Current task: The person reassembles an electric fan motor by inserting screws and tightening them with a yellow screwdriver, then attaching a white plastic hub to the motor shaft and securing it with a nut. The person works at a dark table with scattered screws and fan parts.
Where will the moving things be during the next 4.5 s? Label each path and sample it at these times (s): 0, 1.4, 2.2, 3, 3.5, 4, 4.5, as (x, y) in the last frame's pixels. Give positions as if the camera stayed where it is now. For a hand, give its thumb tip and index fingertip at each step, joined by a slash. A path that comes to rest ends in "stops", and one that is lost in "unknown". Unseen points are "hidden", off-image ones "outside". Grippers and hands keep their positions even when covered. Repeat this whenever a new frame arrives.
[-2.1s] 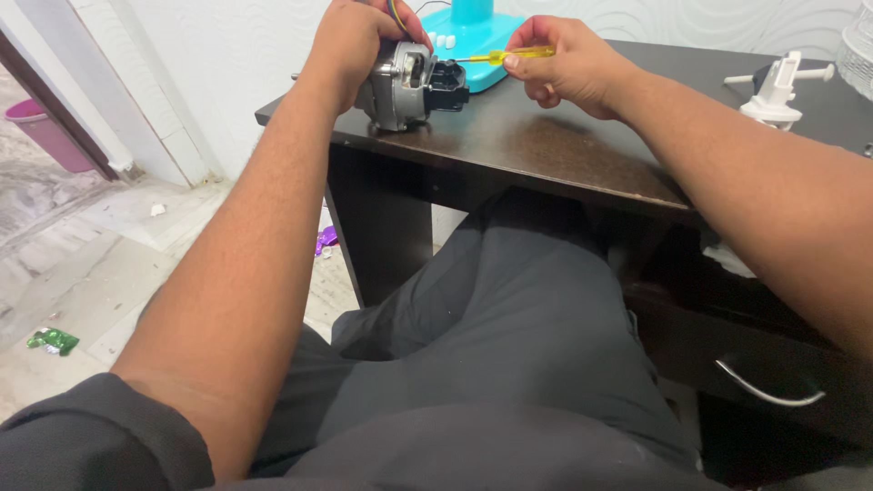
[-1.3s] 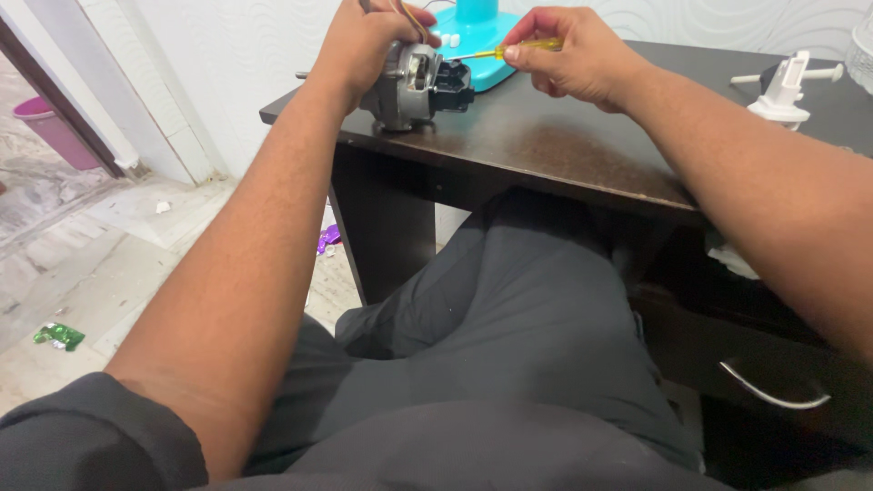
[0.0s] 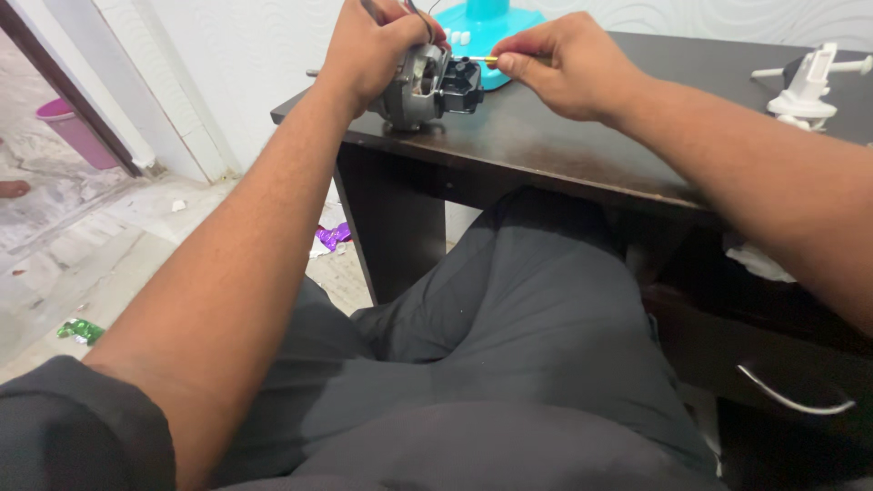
gray fan motor with black gearbox: (423, 86) (413, 87) (392, 74) (430, 63) stops
yellow screwdriver: (502, 60) (502, 63) (607, 69) (582, 67) stops
left hand: (423, 34)/(438, 39) (420, 40)/(434, 44) (369, 21)/(396, 21) (398, 4)/outside stops
right hand: (506, 63)/(498, 56) (510, 46)/(493, 78) (600, 88)/(612, 61) (743, 29)/(755, 30) outside outside outside

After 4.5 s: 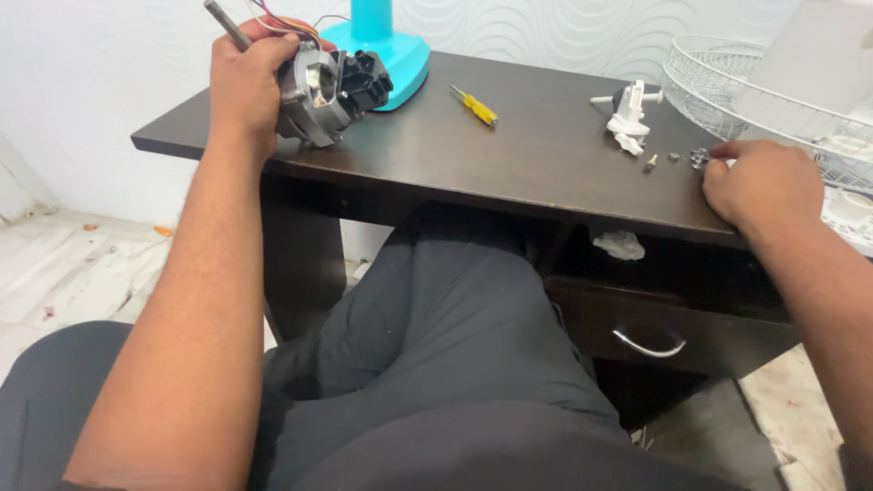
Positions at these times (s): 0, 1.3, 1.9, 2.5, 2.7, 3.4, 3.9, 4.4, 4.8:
gray fan motor with black gearbox: (326, 94) (325, 98) (326, 97) (321, 103) (326, 103) (333, 105) (346, 103) stops
left hand: (289, 39)/(306, 32) (291, 44)/(311, 44) (292, 45)/(309, 41) (285, 55)/(287, 65) (287, 57)/(286, 67) (307, 55)/(310, 63) (314, 52)/(319, 47) (315, 56)/(337, 56) (317, 59)/(341, 57)
right hand: (714, 167)/(716, 155) (719, 171)/(718, 167) (715, 171)/(726, 172) (723, 180)/(739, 184) (707, 172)/(711, 177) (378, 117)/(377, 103) (373, 125)/(377, 113) (382, 130)/(392, 122) (385, 133)/(394, 121)

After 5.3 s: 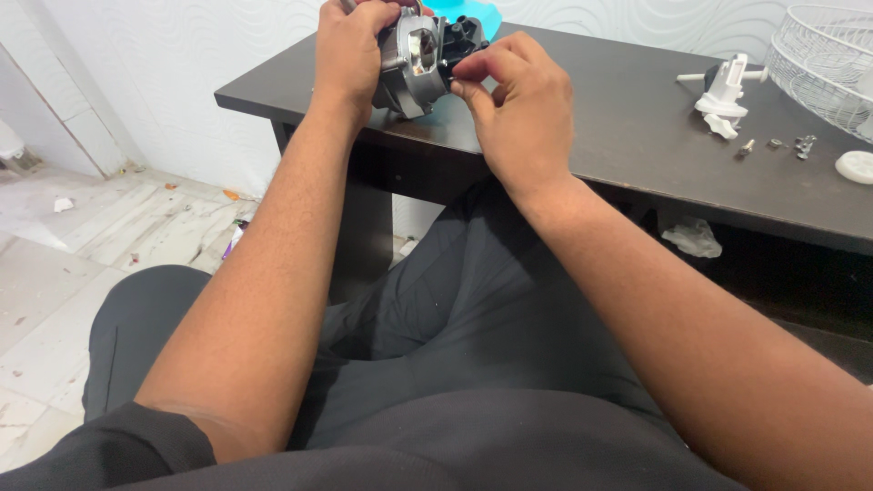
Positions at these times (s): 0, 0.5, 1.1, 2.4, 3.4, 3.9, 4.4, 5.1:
gray fan motor with black gearbox: (419, 63) (419, 64) (420, 62) (425, 61) (405, 73) (395, 73) (405, 67) (397, 67)
yellow screwdriver: (552, 75) (552, 75) (552, 75) (552, 75) (552, 75) (548, 74) (622, 58) (548, 64)
small metal screw: (452, 76) (453, 81) (453, 70) (459, 76) (437, 86) (416, 91) (422, 83) (418, 89)
left hand: (390, 4)/(405, 4) (390, 7)/(411, 6) (391, 8)/(409, 9) (381, 16)/(383, 30) (359, 30)/(364, 43) (370, 22)/(385, 21) (381, 23)/(401, 16) (374, 18)/(392, 14)

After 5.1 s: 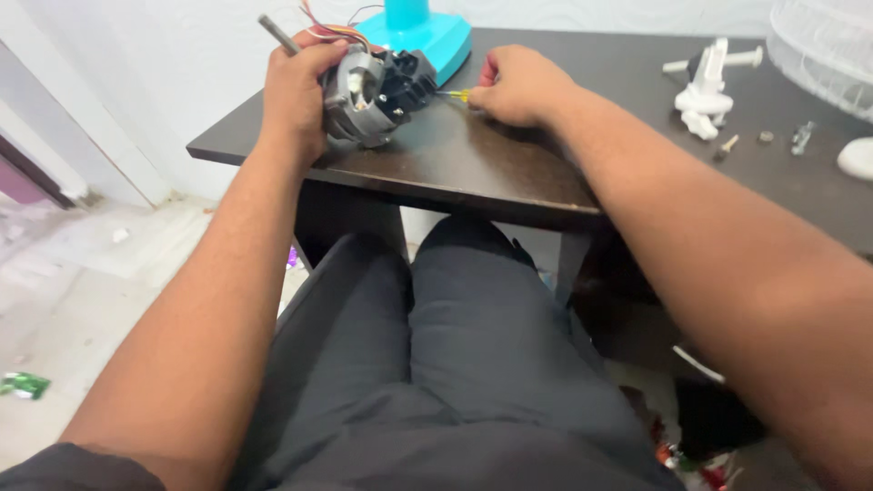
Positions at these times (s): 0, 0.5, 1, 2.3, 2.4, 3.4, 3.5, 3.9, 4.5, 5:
yellow screwdriver: (472, 97) (468, 87) (459, 39) (468, 102) (465, 103) (467, 101) (467, 101) (468, 100) (468, 96) (475, 98)
left hand: (339, 50)/(358, 42) (344, 33)/(363, 26) (319, 30)/(340, 24) (338, 44)/(364, 37) (337, 44)/(363, 38) (333, 44)/(359, 40) (334, 42)/(358, 38) (333, 40)/(360, 35) (330, 39)/(358, 34) (331, 38)/(345, 34)
right hand: (471, 104)/(491, 93) (466, 93)/(489, 85) (483, 49)/(496, 57) (484, 104)/(493, 96) (483, 101)/(493, 96) (497, 77)/(505, 90) (496, 70)/(506, 88) (501, 101)/(513, 79) (504, 96)/(515, 74) (496, 71)/(509, 82)

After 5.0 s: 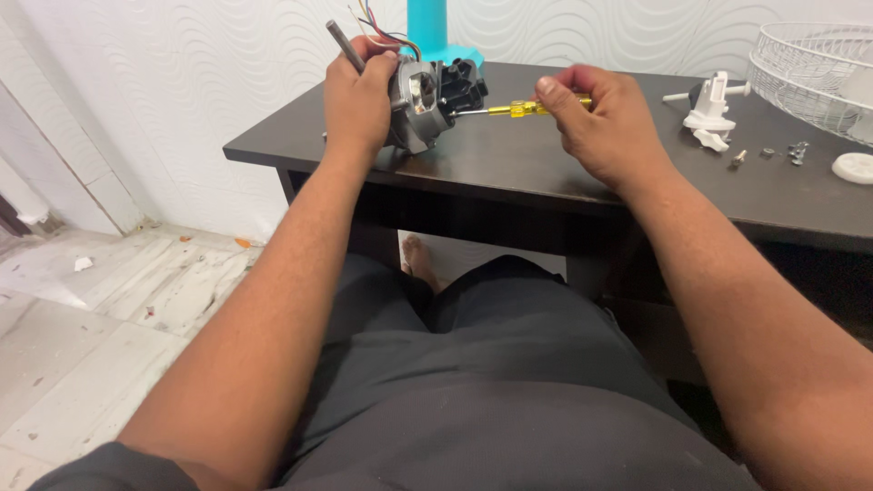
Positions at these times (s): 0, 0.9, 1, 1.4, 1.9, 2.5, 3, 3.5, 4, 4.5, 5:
yellow screwdriver: (529, 106) (537, 96) (535, 95) (523, 96) (521, 96) (522, 104) (519, 111) (518, 114) (518, 124) (516, 119) (519, 116)
left hand: (388, 54)/(397, 53) (432, 60)/(396, 56) (424, 56)/(402, 58) (423, 60)/(405, 63) (426, 58)/(406, 59) (429, 55)/(406, 56) (429, 57)/(406, 57) (429, 56)/(405, 54) (432, 61)/(404, 56) (435, 65)/(401, 53) (439, 70)/(401, 51)
right hand: (536, 91)/(541, 102) (548, 85)/(549, 80) (543, 95)/(547, 81) (541, 87)/(546, 80) (535, 89)/(540, 87) (526, 112)/(546, 98) (525, 124)/(544, 98) (519, 109)/(530, 107) (520, 109)/(525, 133) (519, 109)/(526, 123) (515, 124)/(524, 112)

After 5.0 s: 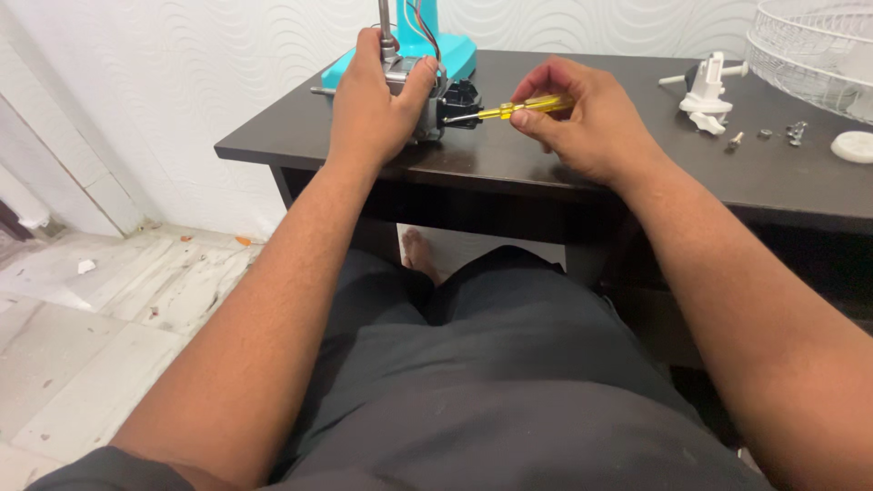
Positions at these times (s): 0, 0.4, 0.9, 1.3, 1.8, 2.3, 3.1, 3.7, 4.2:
yellow screwdriver: (514, 109) (514, 119) (513, 130) (512, 124) (511, 130) (511, 126) (512, 126) (512, 125) (512, 133)
right hand: (510, 118)/(519, 105) (510, 113)/(514, 130) (510, 117)/(517, 132) (513, 134)/(518, 119) (510, 117)/(505, 142) (510, 126)/(516, 137) (513, 121)/(511, 130) (512, 125)/(520, 136) (505, 120)/(510, 150)

